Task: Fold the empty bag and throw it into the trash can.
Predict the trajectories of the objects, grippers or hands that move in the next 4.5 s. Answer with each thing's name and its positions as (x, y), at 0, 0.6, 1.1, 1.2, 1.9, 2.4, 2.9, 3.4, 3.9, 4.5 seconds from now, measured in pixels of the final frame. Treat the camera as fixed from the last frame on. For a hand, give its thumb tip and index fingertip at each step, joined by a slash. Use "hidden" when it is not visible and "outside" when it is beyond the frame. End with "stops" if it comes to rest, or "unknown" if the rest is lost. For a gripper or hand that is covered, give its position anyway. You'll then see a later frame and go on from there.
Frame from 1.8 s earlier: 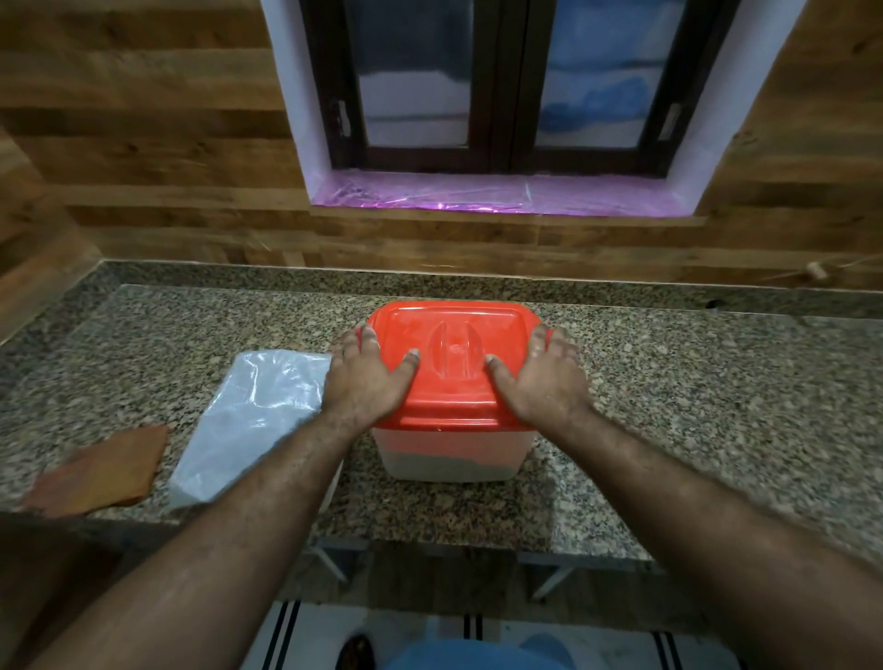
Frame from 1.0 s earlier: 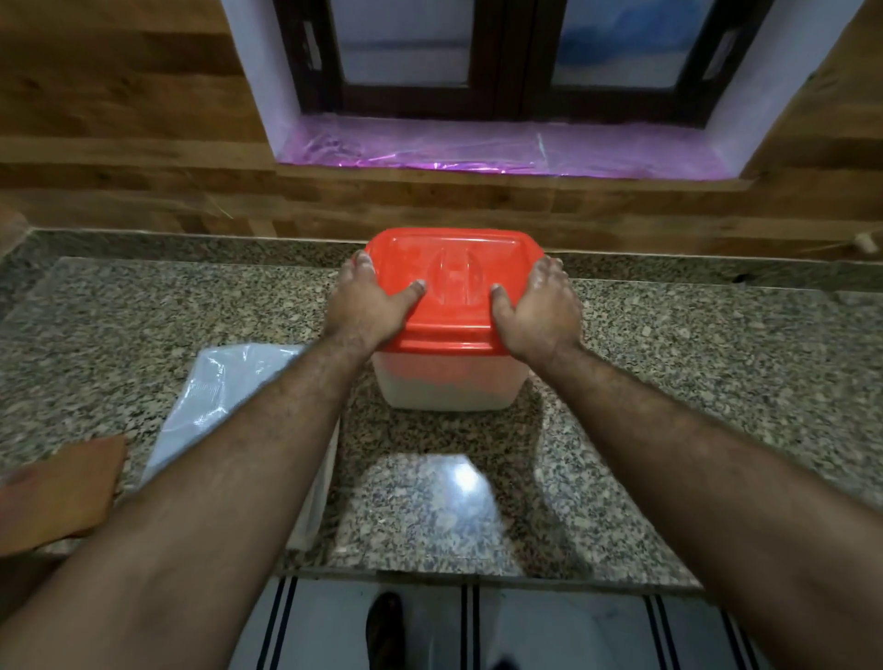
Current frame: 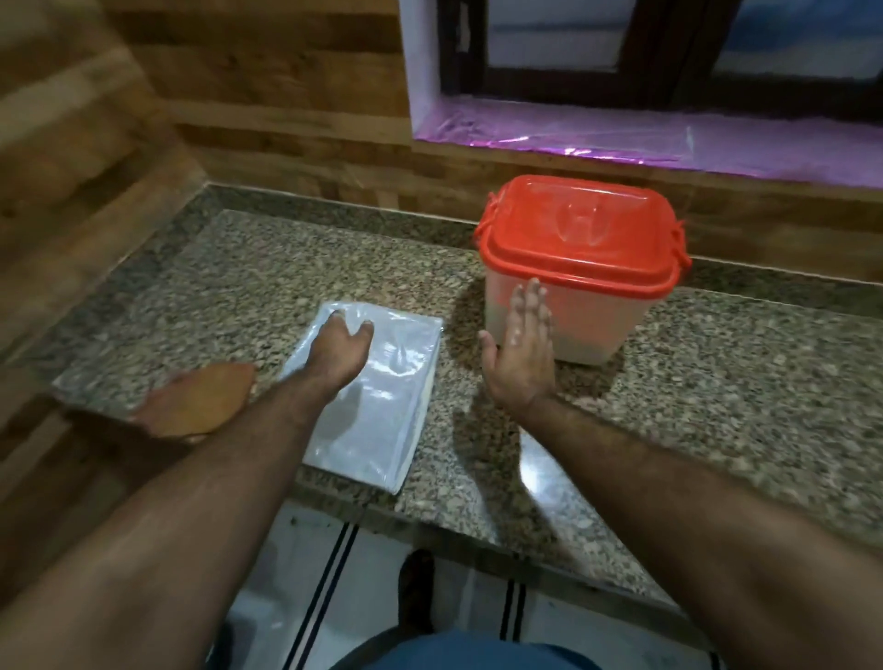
white plastic bag: (370, 394) (326, 379) (314, 362) (312, 351) (306, 322) (304, 296) (301, 264) (297, 286) (321, 315) (319, 343)
left hand: (369, 322)/(342, 319) (299, 354)/(300, 372) (308, 365)/(319, 356) (315, 353)/(322, 345) (287, 361)/(303, 341) unknown
right hand: (486, 334)/(522, 293) (414, 372)/(421, 378) (394, 371)/(395, 352) (388, 362)/(389, 343) (404, 332)/(391, 318) unknown

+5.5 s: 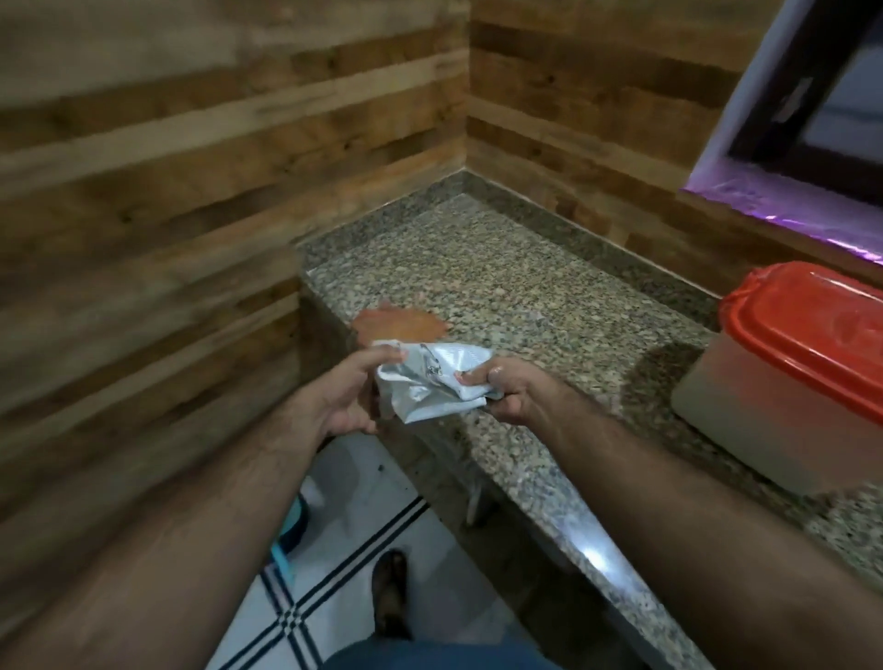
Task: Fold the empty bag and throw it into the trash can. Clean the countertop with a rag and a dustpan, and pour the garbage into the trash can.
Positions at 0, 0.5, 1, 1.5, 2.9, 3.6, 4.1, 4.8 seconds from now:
white plastic bag: (433, 380) (252, 465) (200, 554) (223, 600) (284, 516) (284, 516) (284, 516) hidden
orange rag: (397, 326) (397, 326) (397, 326) (397, 326) (397, 326) (397, 326) (396, 325) (553, 312)
light blue dustpan: (287, 525) (287, 525) (287, 525) (287, 525) (326, 441) (442, 309) (583, 378) (649, 472)
left hand: (410, 357)/(418, 369) (214, 484)/(211, 482) (139, 551)/(127, 563) (187, 588)/(177, 606) (216, 492)/(218, 492) (290, 343)/(291, 343) (409, 362)/(407, 336) (581, 337)/(583, 324)
right hand: (459, 385)/(451, 376) (243, 478)/(257, 450) (213, 497)/(221, 517) (251, 563)/(268, 564) (294, 468)/(304, 474) (366, 357)/(369, 377) (524, 407)/(527, 422) (582, 466)/(577, 479)

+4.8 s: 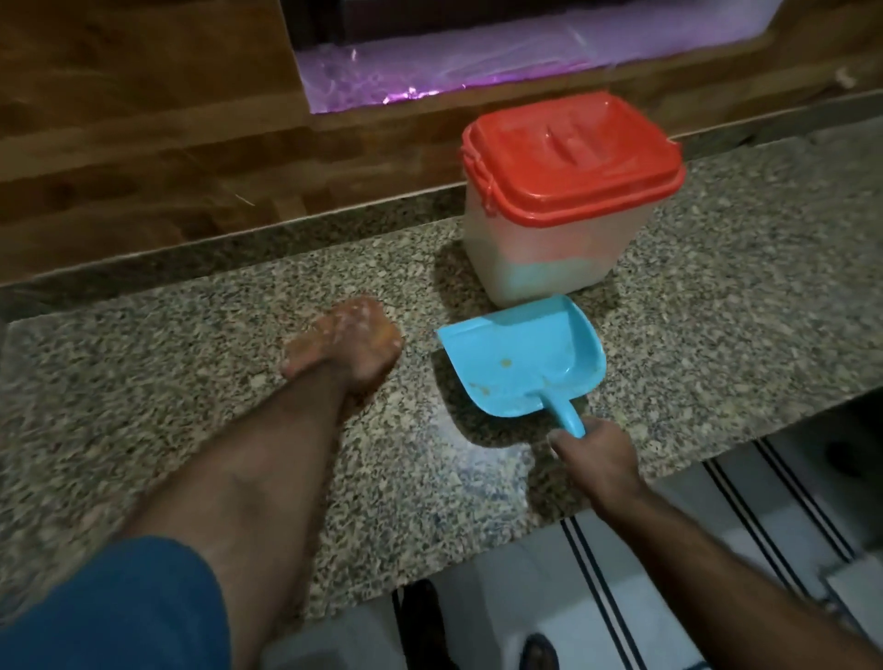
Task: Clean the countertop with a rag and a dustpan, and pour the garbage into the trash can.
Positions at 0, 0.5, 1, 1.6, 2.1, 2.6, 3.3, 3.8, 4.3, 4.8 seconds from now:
orange rag: (345, 341) (424, 476) (470, 554) (471, 528) (484, 476) (622, 435) (745, 421) (877, 380) (716, 432) (666, 472)
light blue dustpan: (524, 358) (601, 416) (672, 660) (626, 616) (635, 573) (735, 540) (869, 502) (850, 486) (827, 508) (802, 547)
left hand: (403, 337)/(377, 320) (441, 456)/(454, 438) (494, 544)/(490, 525) (503, 509)/(503, 495) (476, 455)/(481, 451) (590, 419)/(586, 411) (727, 427)/(724, 423) (879, 409)/(859, 401) (709, 433)/(697, 414) (645, 467)/(641, 440)
right hand: (553, 434)/(564, 449) (641, 507)/(655, 524) outside outside (718, 656)/outside (822, 614)/(845, 625) outside outside outside outside

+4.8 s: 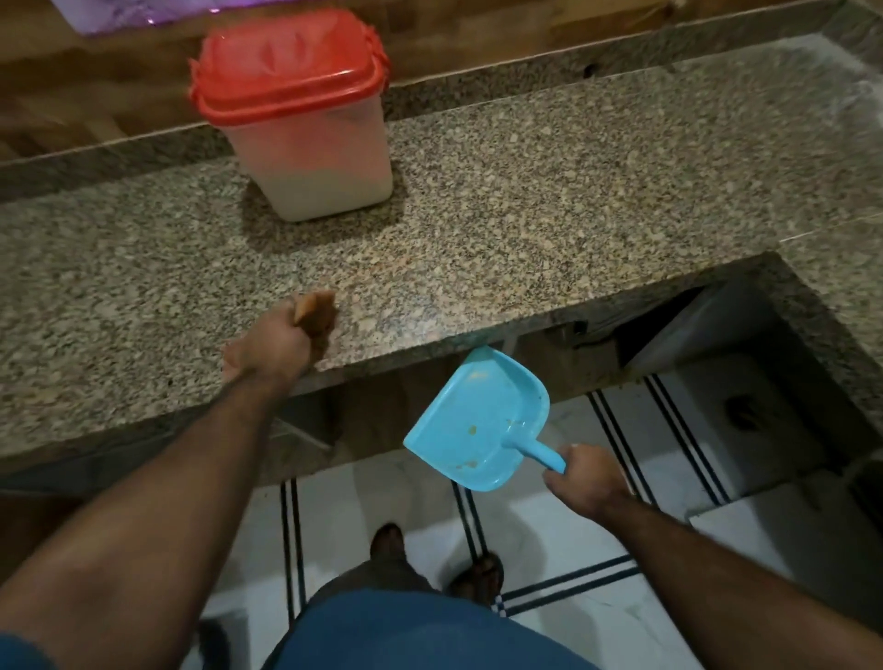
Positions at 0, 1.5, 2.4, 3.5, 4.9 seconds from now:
orange rag: (294, 327) outside outside outside outside
light blue dustpan: (480, 421) outside outside outside (167, 651)
left hand: (305, 331)/(317, 314) outside outside outside outside
right hand: (549, 474)/(564, 479) outside outside outside/(228, 669) outside

